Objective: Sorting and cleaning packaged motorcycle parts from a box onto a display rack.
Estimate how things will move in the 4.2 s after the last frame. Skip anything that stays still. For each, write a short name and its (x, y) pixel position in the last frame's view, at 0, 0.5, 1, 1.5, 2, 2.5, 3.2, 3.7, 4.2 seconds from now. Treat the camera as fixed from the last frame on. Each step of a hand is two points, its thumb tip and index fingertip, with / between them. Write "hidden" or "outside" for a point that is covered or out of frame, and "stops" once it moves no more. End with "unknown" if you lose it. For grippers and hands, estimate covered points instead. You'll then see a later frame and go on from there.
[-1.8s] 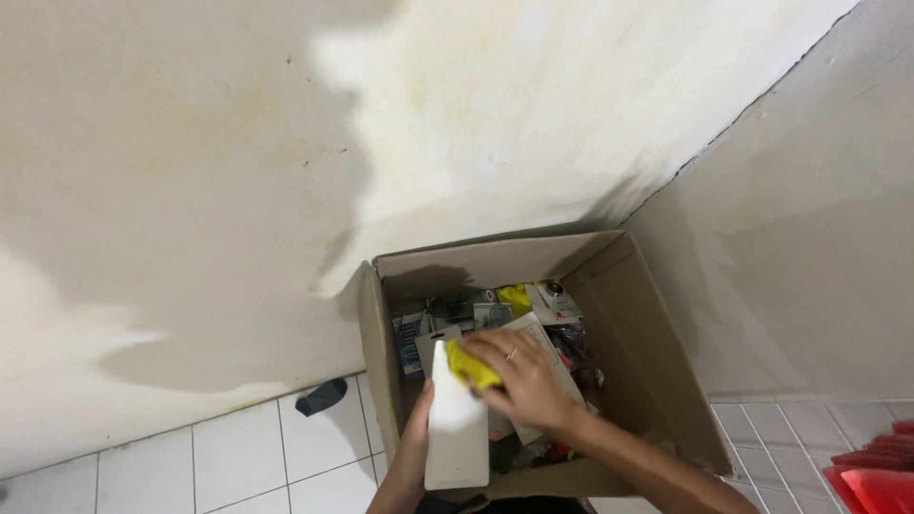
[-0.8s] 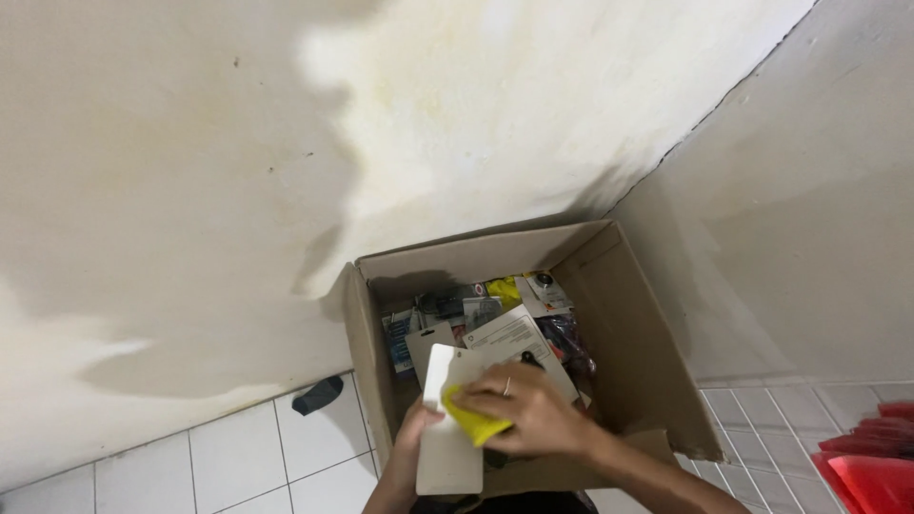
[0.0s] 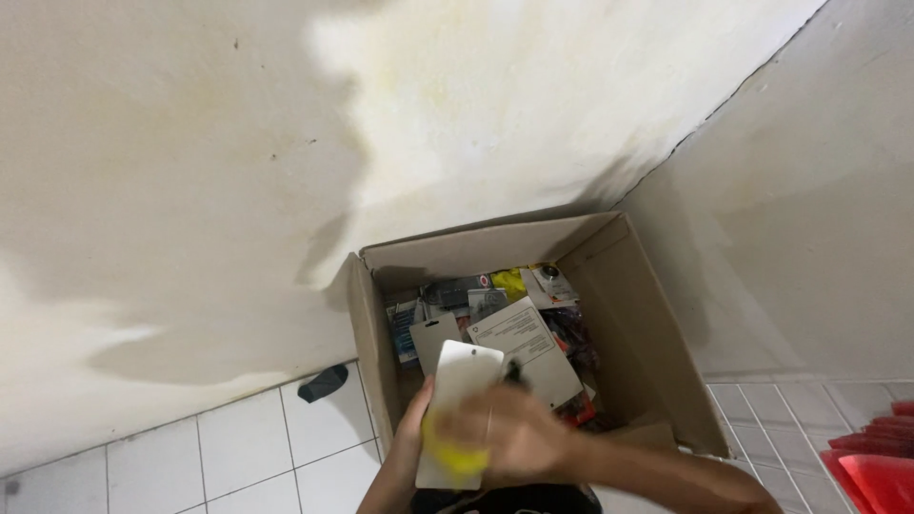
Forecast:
yellow and black cleaning cloth: (454, 450) (463, 366) (479, 387) (479, 471) (470, 389) (473, 364) (471, 367) (509, 413) (490, 398)
grey blister pack with white back: (460, 410) (456, 419) (452, 414) (441, 395) (452, 413) (435, 395) (435, 402) (436, 396) hidden
left hand: (422, 382)/(445, 376) (423, 382)/(444, 378) (416, 384)/(433, 384) (402, 376)/(418, 370) (412, 380)/(442, 378) (388, 379)/(415, 367) (390, 390)/(409, 385) (394, 385)/(412, 379) (428, 378)/(442, 358)
right hand: (452, 437)/(440, 423) (465, 389)/(448, 365) (483, 401)/(466, 378) (464, 466)/(464, 443) (469, 400)/(461, 365) (476, 368)/(461, 342) (475, 377)/(457, 347) (490, 438)/(478, 392) (482, 415)/(467, 377)

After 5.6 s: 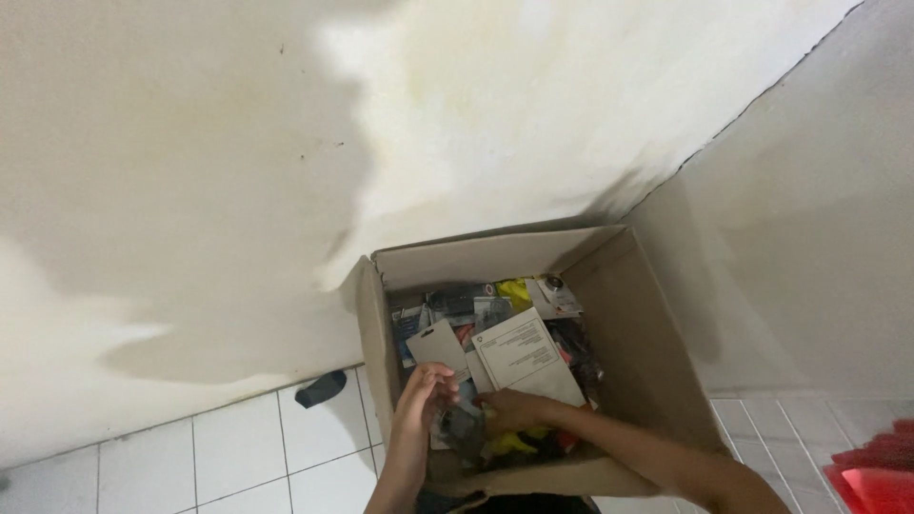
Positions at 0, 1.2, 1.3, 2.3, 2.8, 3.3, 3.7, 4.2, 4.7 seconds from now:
yellow and black cleaning cloth: (511, 443) (526, 374) (520, 369) (479, 401) (506, 380) (488, 387) (486, 373) (484, 367) (460, 391)
grey blister pack with white back: (464, 423) (461, 369) (451, 364) (438, 366) (426, 373) (438, 386) (448, 395) (449, 409) (466, 445)
left hand: (427, 370)/(452, 378) (471, 385)/(472, 379) (460, 375)/(464, 370) (445, 381)/(439, 329) (441, 390)/(434, 334) (440, 375)/(434, 350) (447, 387)/(441, 359) (464, 408)/(457, 393) (467, 413)/(469, 397)
right hand: (488, 434)/(480, 405) (512, 357)/(501, 325) (503, 388)/(514, 308) (466, 406)/(471, 393) (488, 385)/(496, 373) (491, 413)/(475, 375) (488, 384)/(474, 359) (487, 382)/(464, 361) (474, 391)/(447, 383)

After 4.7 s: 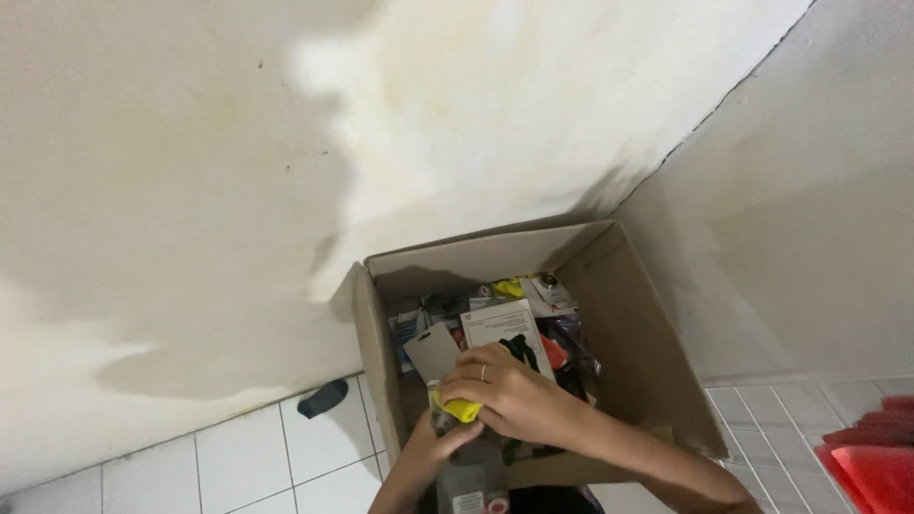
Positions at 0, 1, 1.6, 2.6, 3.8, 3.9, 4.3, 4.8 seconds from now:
yellow and black cleaning cloth: (458, 405) (471, 448) (508, 364) (494, 425) (495, 383) (498, 385) (463, 381) (480, 388)
grey blister pack with white back: (468, 460) (432, 391) (434, 374) (431, 382) (450, 401) (453, 405) (464, 441) (460, 460)
left hand: (468, 427)/(470, 410) (407, 372)/(435, 361) (441, 374)/(428, 337) (427, 373)/(421, 341) (451, 377)/(454, 385) (431, 370)/(448, 385) (426, 398)/(408, 370) (412, 381)/(413, 372)
right hand: (473, 405)/(445, 397) (463, 442)/(472, 431) (505, 383)/(512, 351) (492, 429)/(484, 407) (494, 400)/(480, 367) (497, 399)/(481, 370) (477, 389)/(451, 366) (468, 413)/(455, 397)

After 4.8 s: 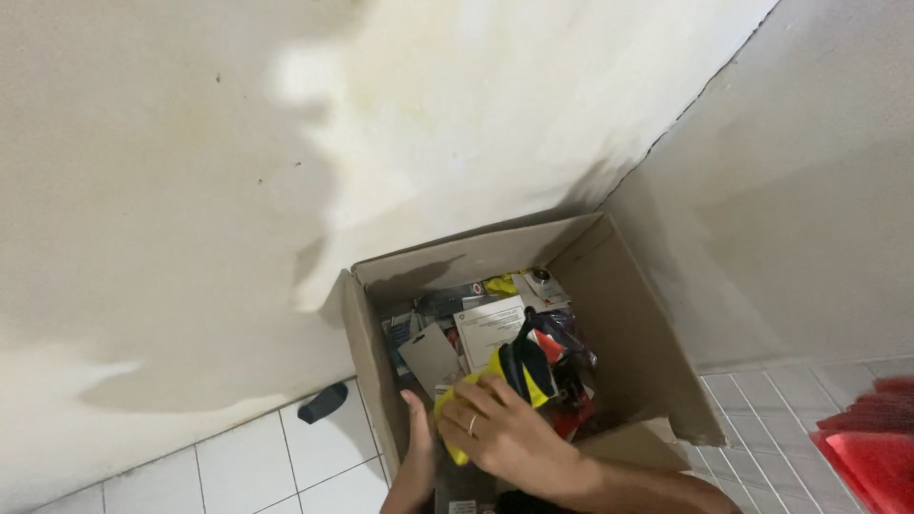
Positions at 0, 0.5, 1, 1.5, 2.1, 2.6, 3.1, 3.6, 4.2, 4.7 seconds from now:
yellow and black cleaning cloth: (471, 407) (485, 452) (518, 419) (548, 396) (498, 385) (494, 387) (468, 399) (467, 445) (470, 463) (450, 445)
grey blister pack with white back: (464, 478) (436, 407) (445, 421) (441, 418) (446, 423) (457, 430) (461, 443) (449, 415) (453, 413) (456, 403)
left hand: (407, 402)/(410, 391) (401, 382)/(438, 368) (398, 419)/(411, 367) (397, 419)/(415, 375) (420, 456)/(439, 375) (430, 447)/(449, 377) (416, 412)/(451, 395) (386, 403)/(447, 376) (391, 400)/(442, 374) (381, 403)/(448, 371)
right hand: (461, 434)/(446, 419) (491, 465)/(469, 444) (496, 418)/(485, 399) (538, 407)/(532, 380) (488, 396)/(488, 372) (484, 402)/(480, 380) (462, 416)/(458, 390) (459, 455)/(458, 435) (473, 482)/(463, 459) (446, 466)/(441, 450)

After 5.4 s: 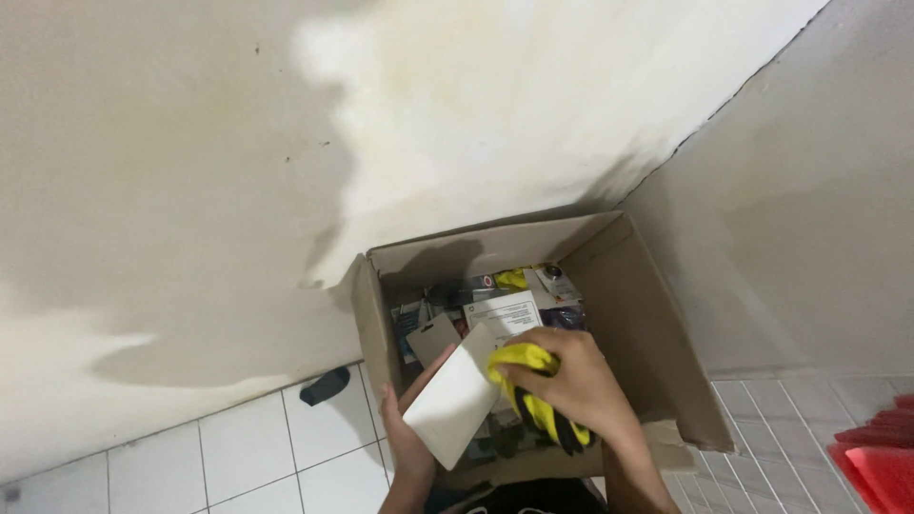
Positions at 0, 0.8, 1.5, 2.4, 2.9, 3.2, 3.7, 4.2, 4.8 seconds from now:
yellow and black cleaning cloth: (528, 378) (455, 398) (548, 390) (467, 403) (487, 347) (473, 398) (450, 427) (464, 376) (456, 392)
grey blister pack with white back: (456, 397) (457, 396) (476, 385) (454, 408) (464, 410) (430, 382) (433, 384) (416, 378) (423, 387)
left hand: (392, 384)/(454, 352) (408, 397)/(442, 353) (419, 385)/(431, 356) (435, 382)/(458, 355) (441, 386)/(452, 381) (406, 376)/(429, 353) (408, 387)/(431, 378) (393, 394)/(422, 376) (399, 397)/(432, 374)
right hand: (506, 376)/(505, 351) (450, 398)/(447, 378) (513, 380)/(515, 374) (457, 410)/(453, 387) (473, 349)/(483, 333) (465, 399)/(467, 379) (438, 429)/(440, 409) (458, 374)/(464, 363) (445, 383)/(456, 383)

